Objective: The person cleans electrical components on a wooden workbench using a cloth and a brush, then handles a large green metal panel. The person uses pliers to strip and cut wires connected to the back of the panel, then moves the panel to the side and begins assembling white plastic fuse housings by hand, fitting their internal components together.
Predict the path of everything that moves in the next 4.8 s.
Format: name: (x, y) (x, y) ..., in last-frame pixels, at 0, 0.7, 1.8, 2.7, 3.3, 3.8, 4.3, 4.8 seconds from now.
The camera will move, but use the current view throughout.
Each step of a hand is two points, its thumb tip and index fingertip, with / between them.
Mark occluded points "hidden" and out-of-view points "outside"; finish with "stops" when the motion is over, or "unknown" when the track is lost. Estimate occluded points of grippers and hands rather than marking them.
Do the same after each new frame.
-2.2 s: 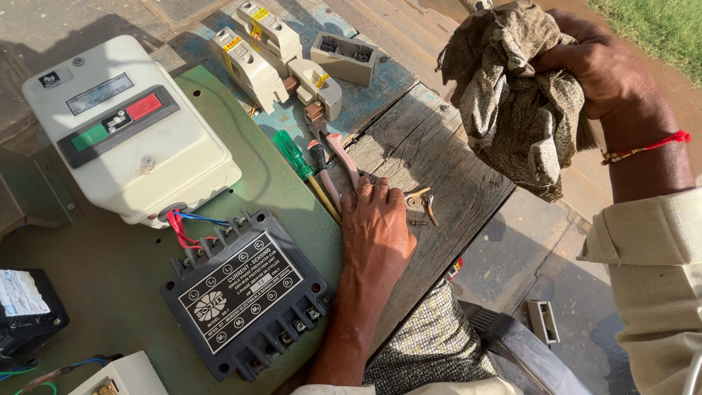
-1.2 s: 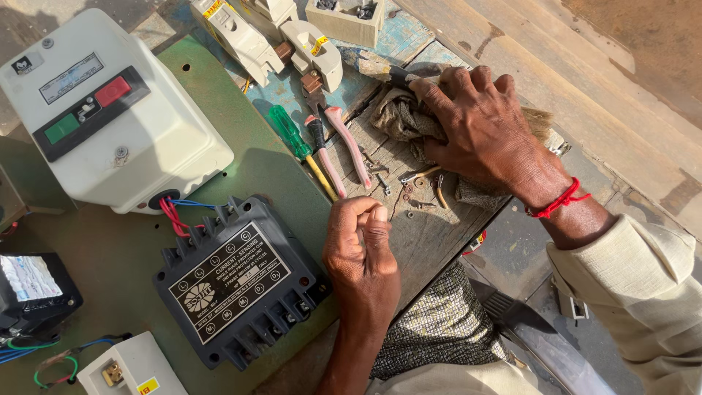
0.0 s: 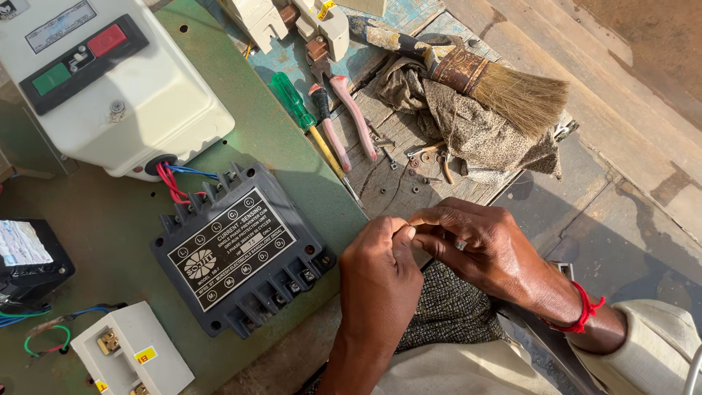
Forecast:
green metal panel with electrical components: (132, 208) (132, 208) (90, 288) (105, 262) (64, 307) (96, 327) (107, 353) outside
left hand: (406, 228)/(406, 229) (377, 274)/(371, 243) outside outside outside outside outside outside
right hand: (420, 246)/(409, 222) (444, 204)/(435, 196) (360, 277)/(381, 202) (278, 348)/(266, 303) (243, 365)/(224, 343) (257, 379)/(209, 369) outside outside

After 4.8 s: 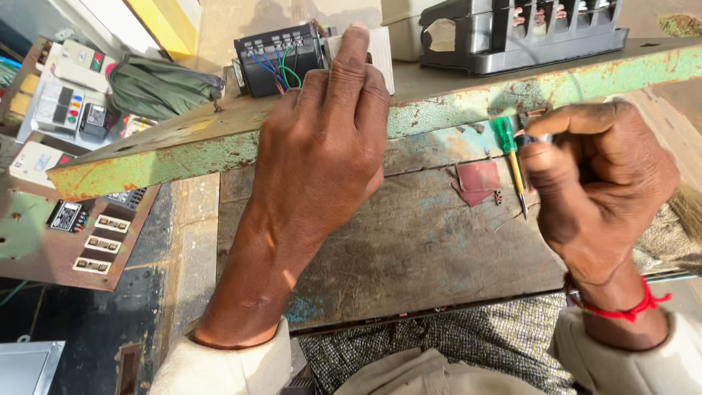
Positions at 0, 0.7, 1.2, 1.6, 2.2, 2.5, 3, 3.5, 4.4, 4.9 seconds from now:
green metal panel with electrical components: (395, 93) (384, 47) (378, 30) (377, 16) (383, 11) (372, 5) outside outside outside outside
left hand: (367, 101)/(366, 70) (332, 36)/(340, 9) (327, 17)/outside (318, 13)/outside (320, 11)/outside (317, 7)/outside outside outside outside outside
right hand: (519, 144)/(537, 135) (366, 175)/(350, 171) (404, 140)/(383, 137) (456, 92)/(461, 82) (438, 107)/(441, 104) (400, 188)/(405, 180) (387, 85)/(371, 73) (360, 13)/(346, 26) outside outside

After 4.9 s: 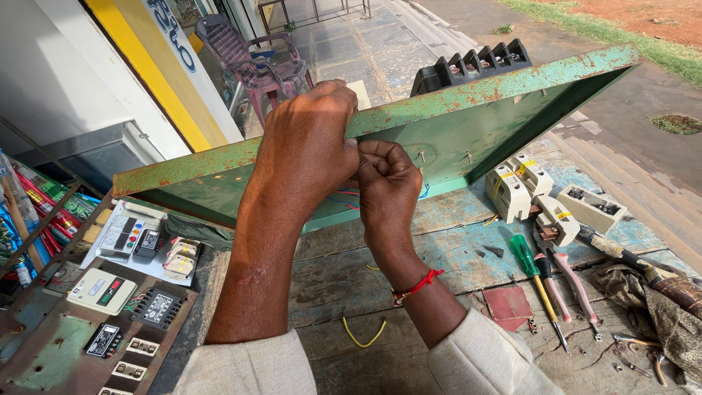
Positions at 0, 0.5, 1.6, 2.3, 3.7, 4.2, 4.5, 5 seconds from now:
left hand: (340, 140)/(343, 120) (338, 140)/(345, 116) (331, 132)/(344, 105) (330, 131)/(345, 105) unknown
right hand: (356, 148)/(357, 145) (359, 155)/(346, 156) (321, 190)/(341, 187) (331, 198)/(346, 172) (443, 330)/(445, 328) (389, 195)/(385, 194) (368, 156)/(363, 150) (364, 152)/(360, 150)

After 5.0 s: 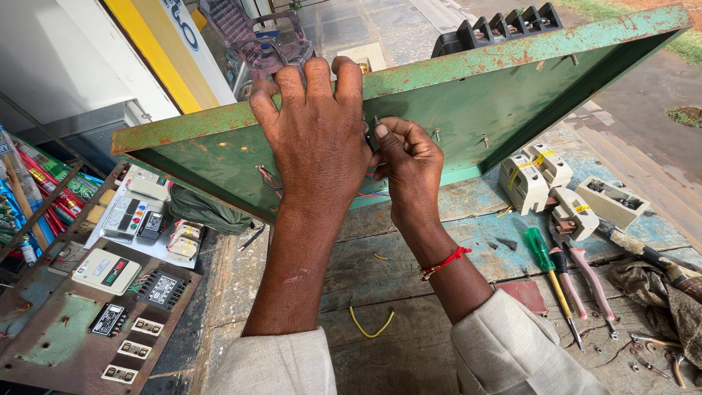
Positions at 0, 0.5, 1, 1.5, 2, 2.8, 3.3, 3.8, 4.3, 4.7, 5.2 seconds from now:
left hand: (350, 128)/(338, 65) (351, 122)/(340, 64) (349, 121)/(338, 66) (340, 120)/(339, 70) (346, 127)/(338, 71) (344, 117)/(340, 69) (344, 113)/(339, 71) (352, 115)/(344, 73) (352, 120)/(343, 76) (348, 119)/(343, 76) (358, 124)/(344, 81)
right hand: (381, 128)/(376, 126) (376, 120)/(371, 132) (390, 120)/(368, 137) (356, 160)/(372, 151) (357, 158)/(376, 138) (361, 143)/(379, 131) (386, 122)/(368, 137) (372, 120)/(363, 127) (378, 120)/(362, 136) (378, 126)/(353, 121) (357, 113)/(343, 118)

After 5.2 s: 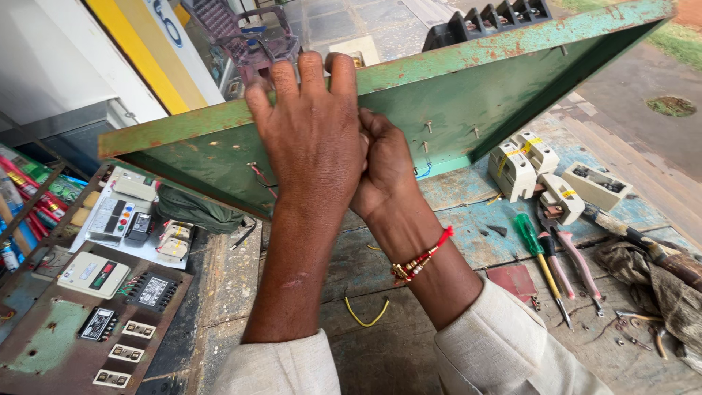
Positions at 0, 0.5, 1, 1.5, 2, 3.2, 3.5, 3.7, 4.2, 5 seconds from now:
green metal panel with electrical components: (371, 115) (383, 115) (361, 127) (367, 126) (380, 122) (381, 124) (379, 126) stops
pink-handled pliers: (559, 250) (559, 250) (547, 240) (539, 236) (494, 227) (407, 223) (409, 231) (444, 266) (404, 232) (416, 243)
left hand: (349, 110)/(334, 64) (362, 111)/(316, 89) (380, 82)/(330, 68) (400, 80)/(345, 56) (338, 87)/(339, 45) (329, 113)/(337, 51) (331, 110)/(338, 49) (331, 113)/(336, 55) (336, 117)/(341, 57) (341, 109)/(341, 64)
right hand: (347, 98)/(333, 103) (470, 215)/(485, 204) (543, 268)/(556, 240) (539, 241)/(552, 252) (461, 254)/(448, 210) (396, 245)/(365, 205) (396, 248)/(355, 210) (437, 234)/(353, 207) (383, 232)/(369, 207) (409, 220)/(351, 210)

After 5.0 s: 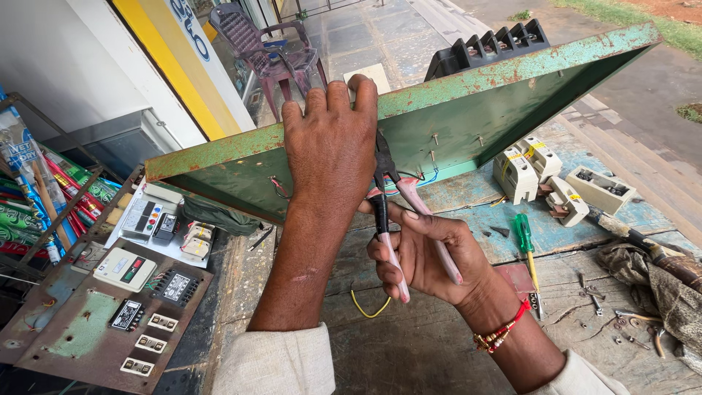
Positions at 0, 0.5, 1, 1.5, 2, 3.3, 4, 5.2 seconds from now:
right hand: (410, 211)/(362, 205) (382, 236)/(374, 214) (389, 234)/(385, 205) (384, 221)/(379, 226) (385, 230)/(372, 224) (384, 228)/(375, 226) (403, 250)/(364, 234) (383, 232)/(397, 217)

